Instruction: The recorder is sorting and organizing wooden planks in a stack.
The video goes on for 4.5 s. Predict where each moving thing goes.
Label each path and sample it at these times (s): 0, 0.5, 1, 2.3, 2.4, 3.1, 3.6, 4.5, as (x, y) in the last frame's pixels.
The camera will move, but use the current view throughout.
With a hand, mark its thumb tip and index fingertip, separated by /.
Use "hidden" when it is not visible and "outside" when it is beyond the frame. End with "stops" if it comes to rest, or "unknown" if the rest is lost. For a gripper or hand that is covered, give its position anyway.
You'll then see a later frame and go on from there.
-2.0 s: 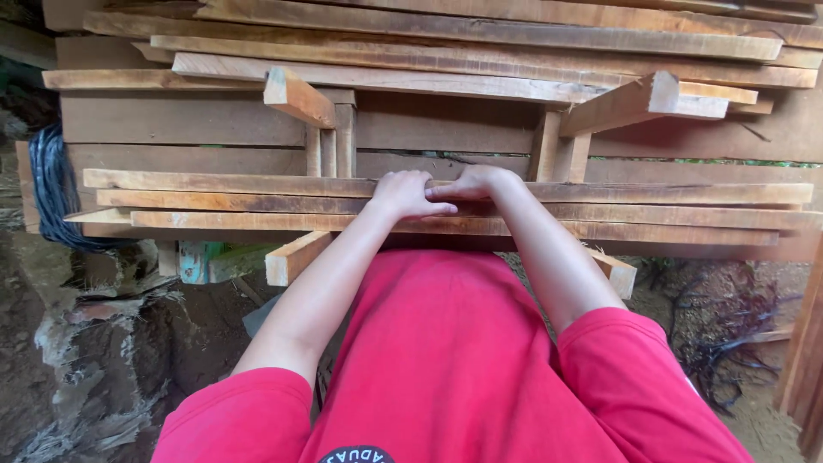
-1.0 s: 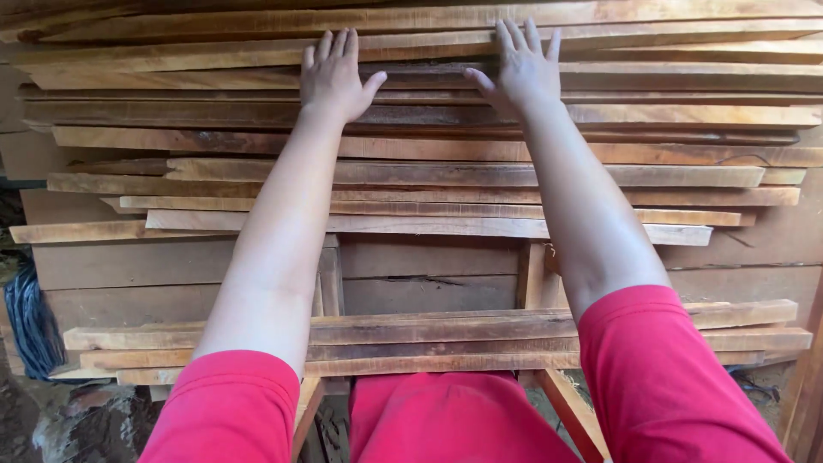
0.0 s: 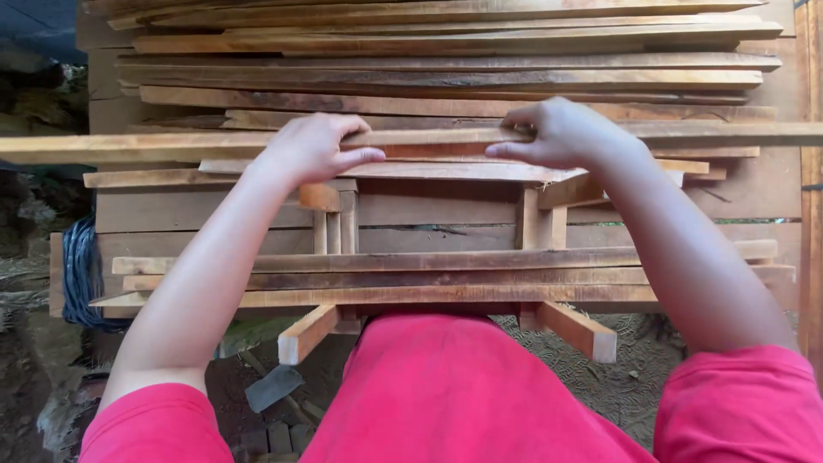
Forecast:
long plank with a green-stained tip: (435, 140) (441, 232) (439, 217) (450, 245) (451, 243) (450, 289) (447, 299) (448, 307)
left hand: (379, 156)/(366, 141) (381, 247)/(379, 225) (389, 231)/(385, 221) (413, 276)/(406, 256) (414, 269)/(398, 240) (412, 300)/(406, 279) (407, 311)/(406, 289) (417, 317)/(412, 301)
right hand: (494, 156)/(509, 137) (486, 249)/(493, 221) (467, 229)/(466, 214) (428, 249)/(438, 239) (430, 252)/(439, 239) (449, 304)/(449, 279) (448, 312)/(448, 290) (451, 323)/(451, 303)

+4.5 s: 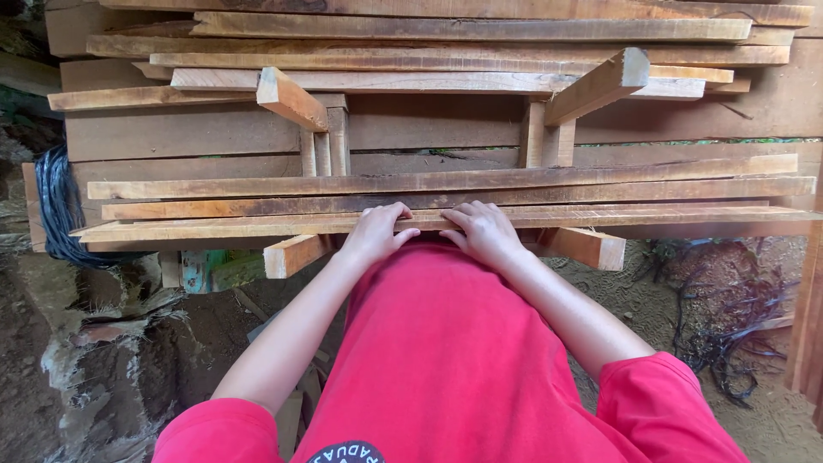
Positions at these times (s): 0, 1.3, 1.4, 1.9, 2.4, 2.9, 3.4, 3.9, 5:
long pale square-ended plank: (445, 181) (444, 185) (445, 185) (441, 199) stops
left hand: (412, 234)/(406, 218) (413, 235)/(414, 210) (414, 237)/(415, 212) (414, 211)/(402, 188) (411, 211)/(399, 189) (410, 218)/(400, 195) (410, 222)/(399, 190) (409, 236)/(403, 194) (409, 231)/(401, 189)
right hand: (447, 236)/(448, 216) (441, 197)/(448, 172) (443, 197)/(449, 174) (441, 212)/(448, 188) (438, 210)/(445, 186) (446, 212)/(454, 191) (435, 200)/(438, 181) (430, 216)/(439, 191) (422, 177)/(432, 165)

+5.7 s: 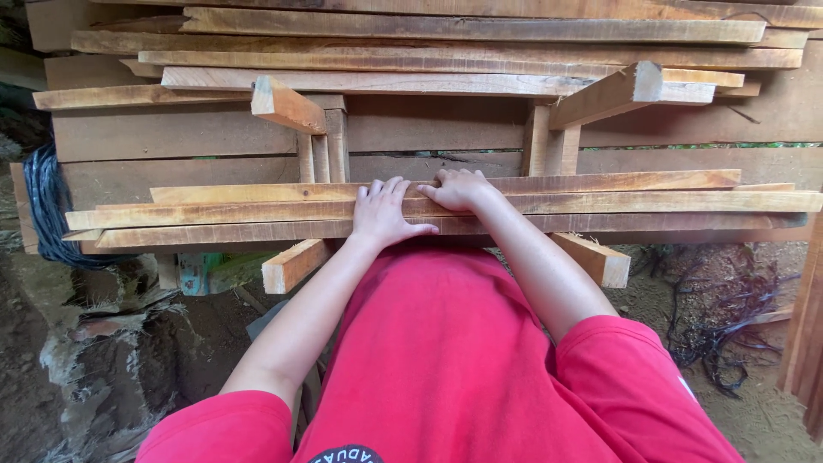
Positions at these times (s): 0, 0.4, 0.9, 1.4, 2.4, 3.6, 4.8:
long tan plank with a dark streak: hidden hidden outside outside (448, 18) stops
orange-brown plank with tapered bark ends: hidden hidden hidden hidden outside (428, 127) (440, 159)
left hand: (434, 229)/(408, 183) (440, 191)/(409, 184) outside outside outside (387, 149)/(390, 111) (417, 154)/(400, 162)
right hand: (421, 187)/(438, 184) (423, 177)/(436, 182) outside outside outside (464, 143)/(468, 108) (444, 143)/(469, 159)

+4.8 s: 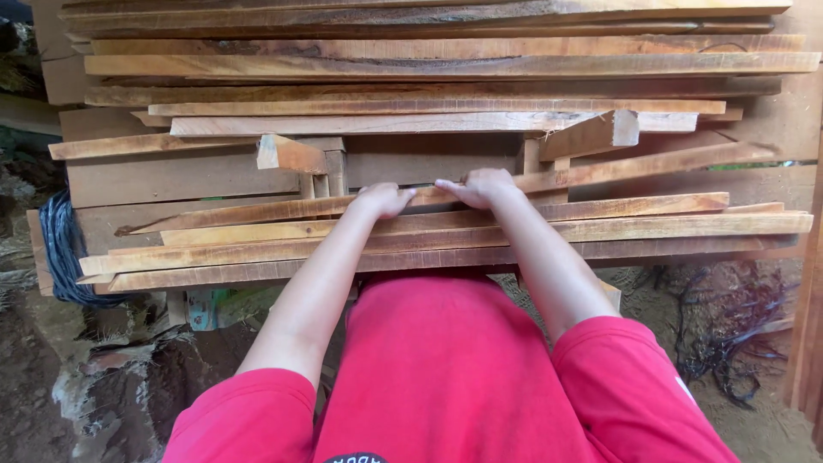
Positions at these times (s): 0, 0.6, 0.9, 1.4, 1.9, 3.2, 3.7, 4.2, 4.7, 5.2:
orange-brown plank with tapered bark ends: (435, 195) (434, 201) (435, 216) (438, 215) (436, 218) stops
left hand: (412, 192)/(397, 197) (397, 187)/(386, 200) (397, 194)/(390, 202) (400, 197)/(391, 208) (402, 204)/(392, 218) (411, 200)/(401, 213) (412, 199)/(404, 212) (412, 204)/(404, 213) (415, 244)/(402, 213) (425, 260)/(405, 215)
right hand: (438, 183)/(464, 194) (450, 192)/(458, 196) (447, 217)/(452, 199) (446, 214)/(453, 200) (443, 221)/(453, 210) (438, 214)/(447, 210) (439, 221)/(440, 210) (437, 216)/(439, 211) (438, 259)/(440, 224) (430, 227)/(448, 217)

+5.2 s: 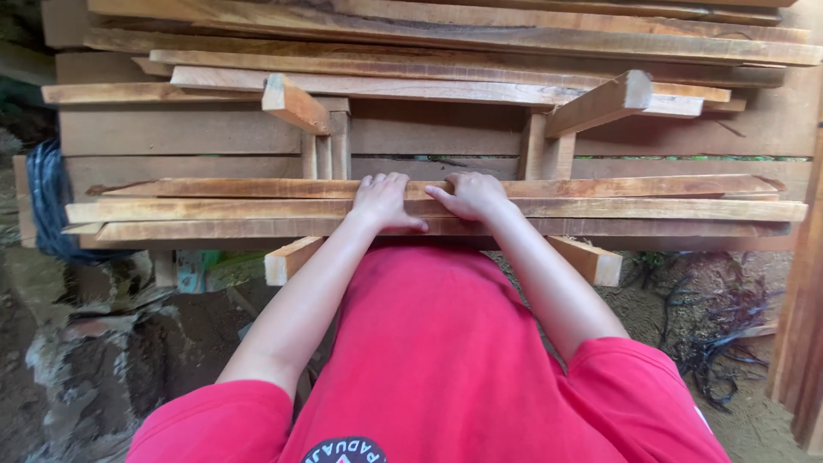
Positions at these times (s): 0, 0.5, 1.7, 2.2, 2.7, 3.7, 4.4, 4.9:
orange-brown plank with tapered bark ends: (437, 189) (439, 190) (439, 191) (446, 191) (448, 190) (450, 156) stops
left hand: (423, 227)/(406, 182) (417, 243)/(421, 198) (423, 242)/(418, 198) (418, 241)/(420, 195) (419, 241)/(420, 198) (435, 142)/(424, 138) outside outside
right hand: (431, 192)/(449, 186) (415, 182)/(443, 195) (409, 176)/(442, 191) (425, 171)/(447, 183) (416, 191)/(430, 191) (434, 106)/(435, 108) outside outside

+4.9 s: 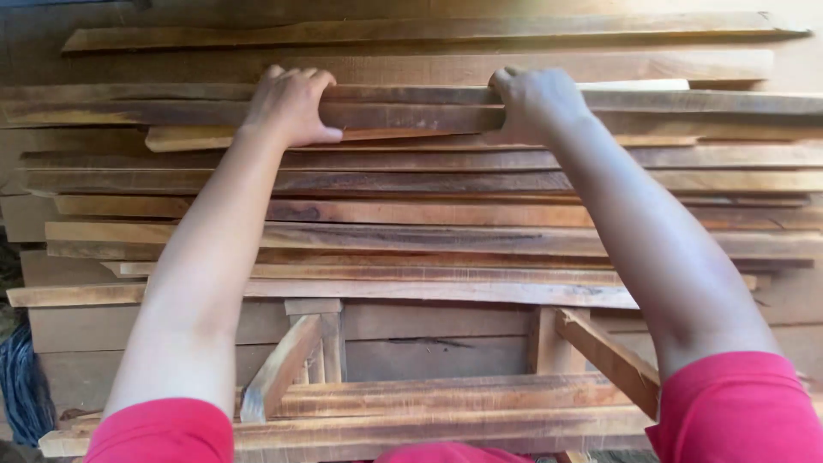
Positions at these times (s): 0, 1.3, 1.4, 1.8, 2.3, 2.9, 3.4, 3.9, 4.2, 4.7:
long brown plank with a dark middle: (418, 118) (449, 231) (460, 253) (476, 430) (456, 353) (446, 346) (440, 360) (441, 383) (445, 393) (454, 390)
long thin grey-brown plank: (418, 94) (436, 187) stops
left hand: (339, 137)/(328, 82) (363, 234)/(362, 217) (361, 262)/(363, 228) outside/(399, 408) (408, 361)/(408, 339) (419, 346)/(404, 341) (422, 349)/(400, 353) (422, 372)/(409, 377) (435, 373)/(414, 384) (432, 376)/(414, 382)
right hand: (482, 137)/(510, 94) (524, 259)/(538, 228) (539, 288)/(558, 249) outside/(562, 403) (519, 377)/(519, 343) (479, 350)/(488, 334) (470, 367)/(497, 358) (471, 387)/(485, 367) (469, 401)/(487, 386) (475, 404)/(480, 384)

